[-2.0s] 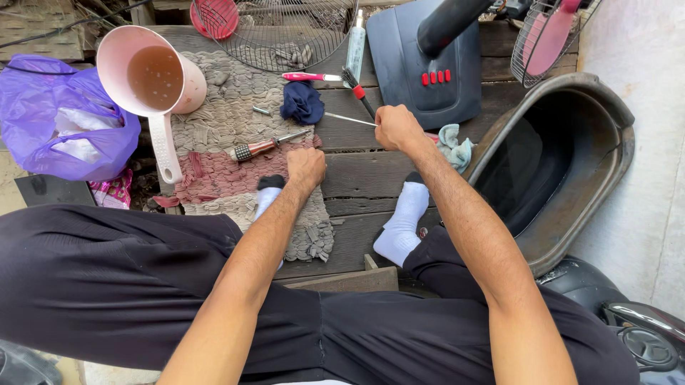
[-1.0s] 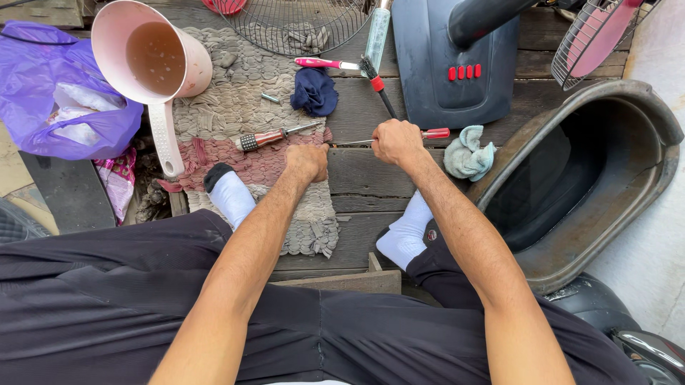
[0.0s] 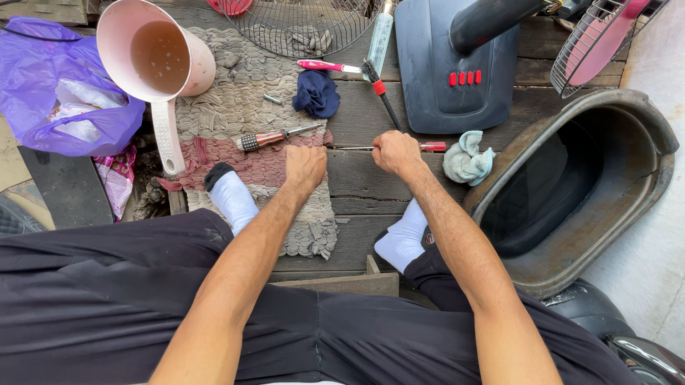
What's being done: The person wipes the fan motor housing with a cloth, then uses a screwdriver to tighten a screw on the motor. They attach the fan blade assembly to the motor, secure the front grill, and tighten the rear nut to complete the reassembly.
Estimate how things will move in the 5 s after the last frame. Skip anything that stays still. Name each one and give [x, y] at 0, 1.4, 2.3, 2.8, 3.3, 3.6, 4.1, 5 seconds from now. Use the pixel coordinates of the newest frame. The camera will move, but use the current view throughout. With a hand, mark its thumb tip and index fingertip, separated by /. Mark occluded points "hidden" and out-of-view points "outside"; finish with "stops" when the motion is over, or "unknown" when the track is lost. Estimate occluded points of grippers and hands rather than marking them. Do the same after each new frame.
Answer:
red-handled screwdriver: [387, 148] [404, 134] [394, 143] [390, 141] [391, 143] [389, 144] [388, 149] [387, 158]
pink-handled knife: [329, 66] [327, 65] [314, 147] hidden hidden hidden hidden hidden
left hand: [319, 159]/[318, 155] [335, 70]/[340, 56] [295, 151]/[291, 152] [315, 154]/[310, 152] [311, 149]/[309, 144] [311, 150]/[307, 151] stops
right hand: [378, 150]/[376, 148] [387, 134]/[381, 127] [381, 148]/[375, 143] [372, 146]/[366, 143] [374, 149]/[368, 144] [372, 150]/[366, 146] [370, 152]/[366, 148] [368, 154]/[365, 151]

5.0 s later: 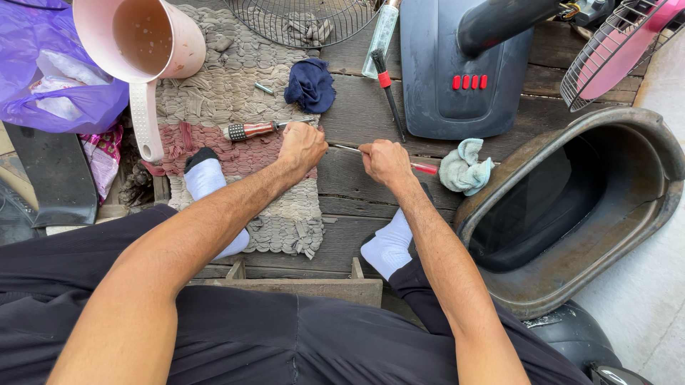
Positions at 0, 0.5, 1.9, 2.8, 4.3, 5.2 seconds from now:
red-handled screwdriver: [383, 158] [381, 159] [379, 161] [374, 150] [544, 191] [540, 215]
pink-handled knife: hidden hidden hidden hidden [406, 134] [477, 179]
left hand: [304, 149]/[301, 144] [310, 144]/[310, 139] [314, 142]/[311, 139] [297, 137]/[307, 132] [400, 145]/[407, 130] [467, 188]/[477, 173]
right hand: [364, 153]/[361, 150] [363, 154]/[359, 149] [362, 158]/[360, 154] [363, 149]/[360, 142] [504, 182]/[504, 172] [534, 217]/[534, 201]

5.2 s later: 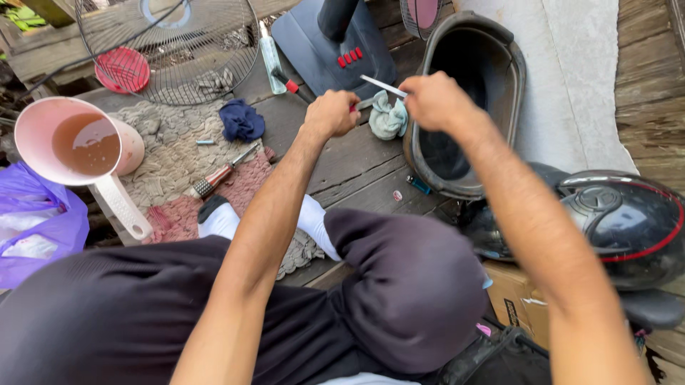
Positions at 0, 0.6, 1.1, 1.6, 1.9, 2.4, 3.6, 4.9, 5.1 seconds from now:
red-handled screwdriver: [409, 96] [380, 151] [402, 183] [404, 182] [398, 172] [398, 187] [367, 167] [189, 117] [192, 115]
pink-handled knife: [359, 106] [356, 142] hidden hidden hidden hidden hidden [160, 112] [160, 112]
left hand: [357, 116]/[357, 103] [352, 147]/[352, 144] [338, 169]/[338, 169] [341, 170]/[336, 170] [342, 170]/[338, 169] [339, 170]/[343, 164] [326, 159]/[328, 148] [181, 119]/[178, 117] [184, 124]/[180, 121]
right hand: [406, 100]/[399, 90] [380, 152]/[375, 138] [387, 181]/[385, 169] [386, 180]/[386, 170] [380, 173]/[383, 171] [383, 182]/[385, 174] [356, 155]/[360, 158] [192, 120]/[196, 123] [190, 118]/[194, 124]

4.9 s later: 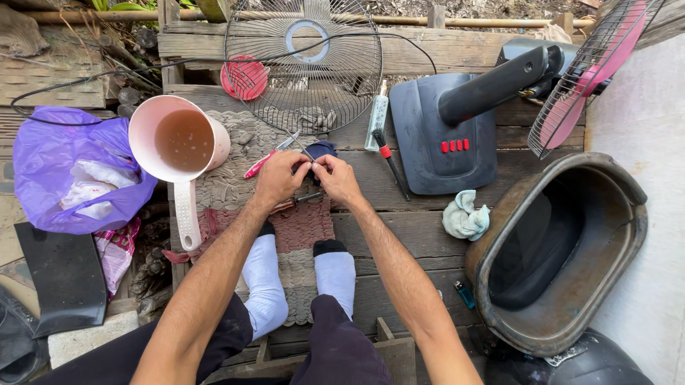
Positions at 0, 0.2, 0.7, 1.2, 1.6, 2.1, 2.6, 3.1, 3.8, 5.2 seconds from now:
red-handled screwdriver: [312, 160] [316, 160] [327, 170] [362, 180] [373, 171] stops
fan head with motor housing, pink blades and rear grill: [573, 75] [573, 75] [573, 75] [573, 75] [573, 75] [573, 75] [610, 80] [592, 85] outside outside
left hand: [309, 167]/[307, 163] [309, 172]/[307, 167] [287, 165]/[283, 167] [316, 147]/[309, 151] [422, 128]/[416, 126] [510, 89]/[502, 89] [515, 49]/[508, 54] [509, 51]/[501, 57] [521, 12]/[514, 21] [550, 59]/[556, 67]
right hand: [315, 166]/[315, 168] [314, 164]/[313, 168] [321, 170]/[320, 160] [373, 179]/[373, 163] [520, 158]/[524, 144] [554, 115]/[537, 122] [610, 78]/[580, 70] [577, 83]/[560, 83] outside outside

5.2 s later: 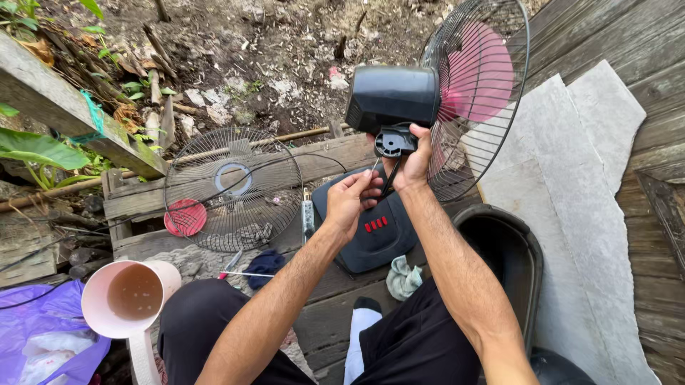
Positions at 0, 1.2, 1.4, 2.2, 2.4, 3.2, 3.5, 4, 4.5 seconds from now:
fan head with motor housing, pink blades and rear grill: [428, 99] [423, 93] [425, 93] [407, 104] [391, 110] [348, 130] [344, 143] [336, 140] [334, 138]
light blue cloth: [404, 279] [404, 279] [404, 279] [404, 279] [404, 279] [404, 279] [404, 279] [404, 275] [404, 232]
left hand: [366, 173]/[376, 173] [365, 169]/[372, 170] [367, 167]/[374, 169] [338, 141]/[338, 144] [320, 136]/[331, 139] [323, 163]/[306, 171] [320, 173]/[304, 179] stops
right hand: [417, 123]/[396, 119] [413, 119]/[397, 122] [414, 122]/[398, 124] [409, 136]/[388, 139] [401, 141]/[383, 147] [385, 152]/[384, 154] [434, 211]/[443, 211] [403, 280]/[400, 270] [421, 208]/[420, 201]

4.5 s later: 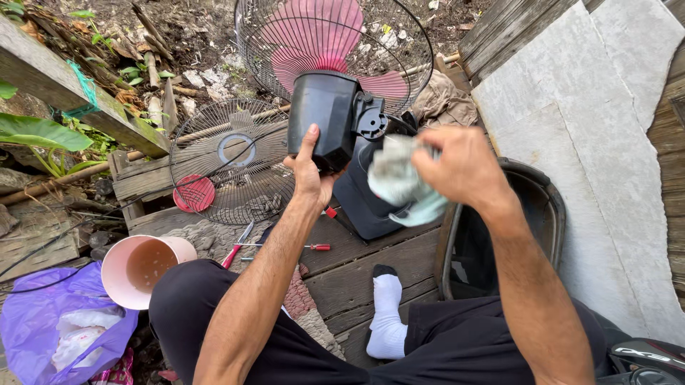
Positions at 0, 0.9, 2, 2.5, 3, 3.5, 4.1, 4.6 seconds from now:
fan head with motor housing, pink blades and rear grill: [326, 91] [329, 87] [334, 98] [323, 92] [328, 90] [323, 88] [328, 76] [360, 51]
light blue cloth: [405, 180] [350, 199] [375, 135] [358, 183] [341, 139] [368, 257] [363, 254] [363, 254]
left hand: [315, 131]/[304, 144] [311, 128]/[309, 139] [314, 134]/[323, 140] [305, 131]/[311, 141] [306, 126]/[334, 127] [303, 128]/[312, 135] [304, 115]/[313, 121] [321, 88]/[324, 96]
right hand: [421, 154]/[420, 148] [368, 196]/[373, 195] [387, 134]/[380, 123] [373, 162]/[364, 168] [337, 151]/[347, 150] [361, 249]/[369, 244] [428, 89]/[418, 106] [441, 78]/[453, 57]

